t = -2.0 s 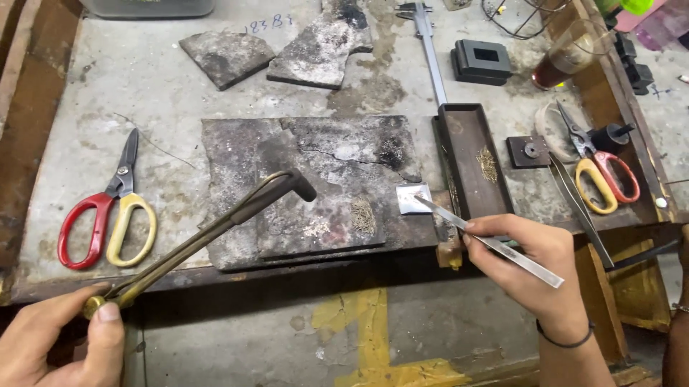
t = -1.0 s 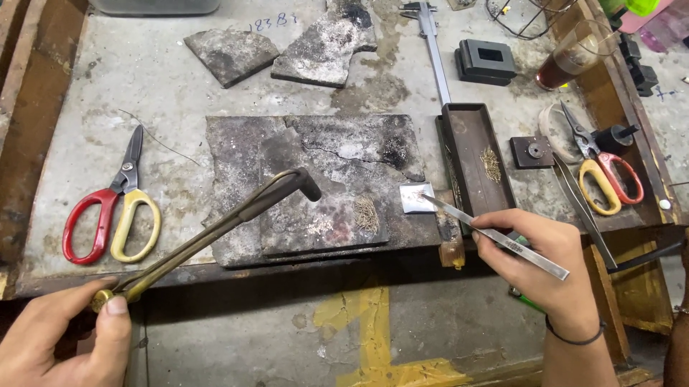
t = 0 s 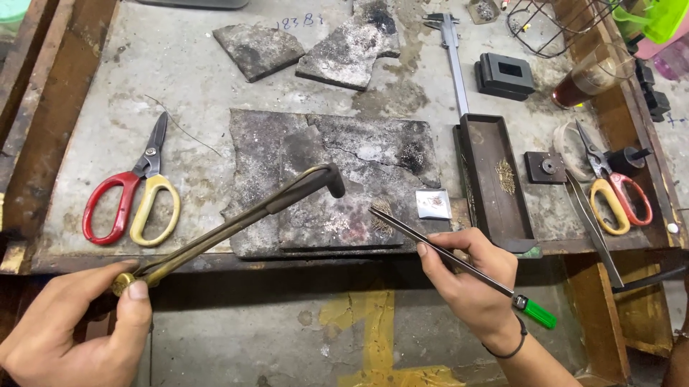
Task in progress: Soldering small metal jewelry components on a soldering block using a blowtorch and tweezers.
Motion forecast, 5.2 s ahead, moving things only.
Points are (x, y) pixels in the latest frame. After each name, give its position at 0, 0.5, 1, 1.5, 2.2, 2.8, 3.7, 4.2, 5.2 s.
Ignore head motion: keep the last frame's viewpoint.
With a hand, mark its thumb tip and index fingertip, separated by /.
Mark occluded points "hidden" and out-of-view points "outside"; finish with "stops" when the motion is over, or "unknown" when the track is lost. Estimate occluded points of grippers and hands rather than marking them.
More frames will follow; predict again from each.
brass blowtorch: (230, 227) (233, 228) (233, 229) (245, 234) (243, 232) (245, 232) (246, 234) (220, 227) (226, 227)
steel tweezers: (442, 252) (436, 255) (442, 249) (427, 255) (426, 255) (421, 255) (420, 254) (516, 239) (466, 263)
left hand: (132, 276)/(128, 258) (134, 275)/(129, 259) (135, 275)/(130, 259) (154, 271)/(149, 260) (150, 270)/(144, 262) (150, 271)/(144, 264) (152, 270)/(149, 262) (128, 284)/(121, 266) (133, 278)/(126, 259)
right hand: (424, 244)/(435, 242) (419, 252)/(428, 246) (426, 244)/(434, 241) (414, 256)/(421, 251) (415, 256)/(423, 253) (409, 256)/(417, 252) (408, 256)/(415, 250) (495, 233)/(504, 228) (446, 261)/(457, 255)

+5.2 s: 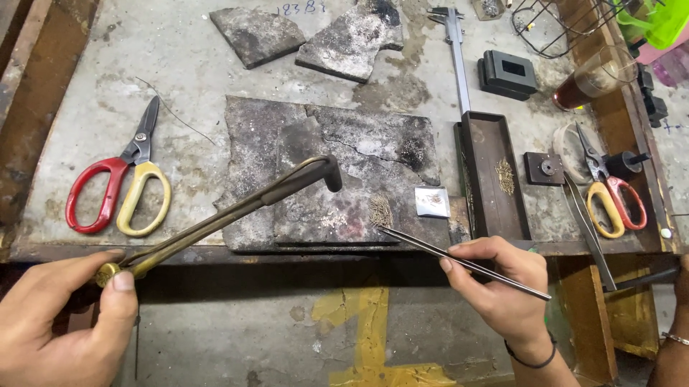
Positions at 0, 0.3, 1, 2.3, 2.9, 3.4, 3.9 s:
steel tweezers: (465, 262) (468, 262) (457, 260) (460, 266) (463, 270) (424, 255) (419, 256)
right hand: (444, 260)/(455, 254) (447, 260)/(459, 254) (440, 258)/(449, 252) (443, 265)/(452, 259) (442, 267)/(450, 263) (412, 258)/(419, 252) (407, 257)/(414, 251)

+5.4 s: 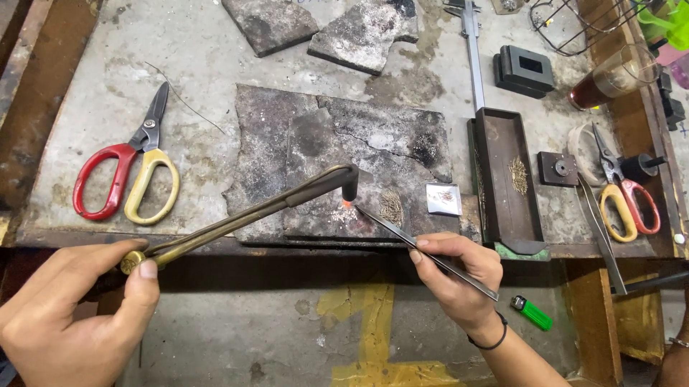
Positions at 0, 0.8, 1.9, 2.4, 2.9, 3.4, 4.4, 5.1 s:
brass blowtorch: (241, 217) (233, 213) (225, 210) (230, 214) (237, 216) (252, 223) stops
steel tweezers: (427, 253) (436, 253) (499, 260) (457, 256) (437, 253) stops
left hand: (140, 250)/(135, 241) (131, 254)/(126, 240) (122, 263)/(114, 244) (121, 262)/(114, 242) (135, 255)/(129, 240) (153, 250)/(149, 242) stops
right hand: (414, 253)/(421, 247) (423, 253)/(429, 247) (476, 257)/(483, 246) (438, 257)/(445, 249) (424, 256)/(432, 250) stops

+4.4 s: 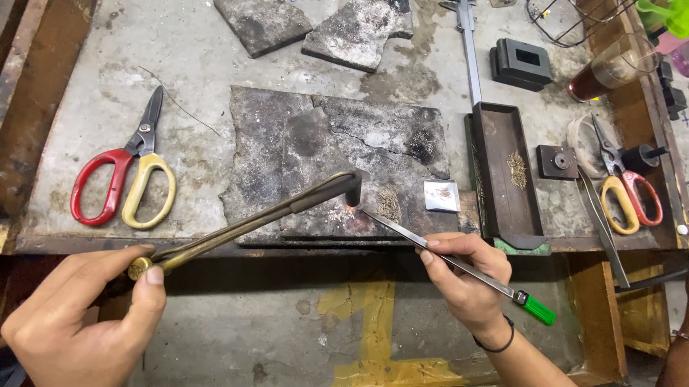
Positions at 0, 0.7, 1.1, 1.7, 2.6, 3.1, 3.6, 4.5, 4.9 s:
brass blowtorch: (247, 224) (246, 223) (247, 225) (219, 210) (219, 208) (214, 201) (210, 194) (221, 211) (227, 211)
steel tweezers: (437, 252) (435, 251) (433, 251) (467, 254) (531, 241) (547, 245) (495, 249) (468, 263) (441, 254)
left hand: (148, 256)/(143, 245) (147, 257)/(141, 245) (149, 257)/(146, 246) (116, 269)/(106, 248) (119, 272)/(112, 247) unknown
right hand: (424, 253)/(433, 250) (421, 252)/(430, 248) (420, 252)/(428, 247) (442, 249)/(450, 242) (514, 233)/(515, 228) (525, 242)/(534, 234) (469, 248)/(486, 238) (446, 259)/(455, 257) (427, 252)/(434, 247)

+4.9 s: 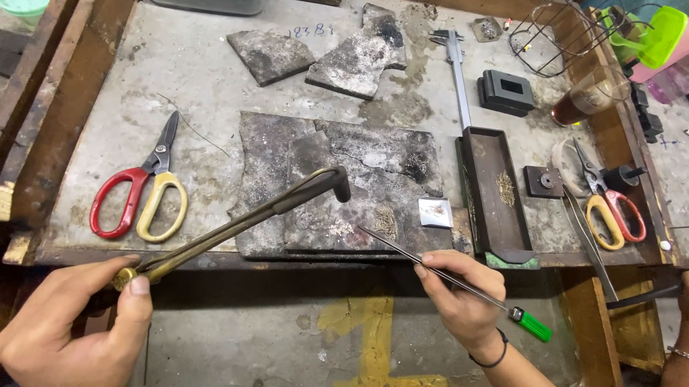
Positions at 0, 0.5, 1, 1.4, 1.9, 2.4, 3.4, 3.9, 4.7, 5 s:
brass blowtorch: (234, 226) (243, 232) (242, 233) (242, 233) (241, 235) (242, 233) (241, 233) (231, 227) (219, 222) (218, 223)
steel tweezers: (433, 268) (424, 261) (423, 261) (422, 261) (423, 261) (420, 260) (418, 259) (440, 261) (499, 244) (494, 244)
left hand: (133, 270)/(129, 253) (149, 268)/(145, 257) (147, 266)/(145, 256) (149, 266)/(144, 256) (147, 267)/(143, 256) (148, 266)/(144, 255) (146, 266)/(141, 257) (132, 274)/(128, 256) (123, 283)/(122, 259) (123, 282)/(122, 258)
right hand: (420, 266)/(426, 261) (412, 261)/(417, 254) (411, 260)/(417, 254) (411, 260)/(416, 255) (412, 260)/(418, 255) (409, 261)/(414, 255) (407, 259)/(413, 252) (419, 259)/(425, 252) (483, 237)/(491, 235) (481, 239)/(485, 237)

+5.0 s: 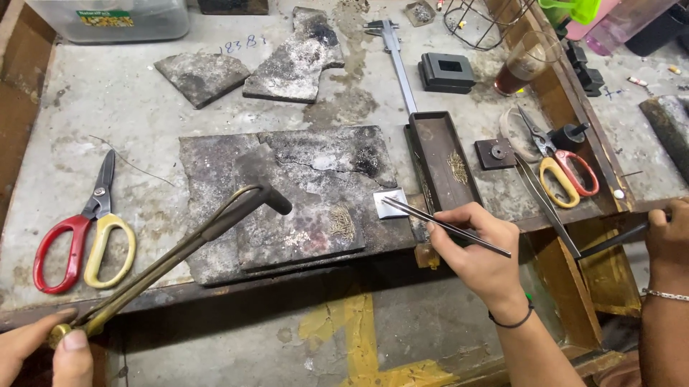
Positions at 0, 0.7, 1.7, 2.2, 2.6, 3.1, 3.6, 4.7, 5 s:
brass blowtorch: (173, 256) (181, 260) (184, 257) stops
steel tweezers: (447, 227) (414, 254) (419, 257) (413, 260) (412, 260) (413, 260) (402, 263) (376, 253) (373, 248)
right hand: (433, 223)/(438, 221) (400, 252)/(404, 247) (405, 256)/(409, 252) (398, 260)/(403, 255) (397, 260)/(401, 256) (398, 259)/(401, 255) (389, 265)/(394, 257) (360, 256)/(366, 247) (361, 251)/(367, 242)

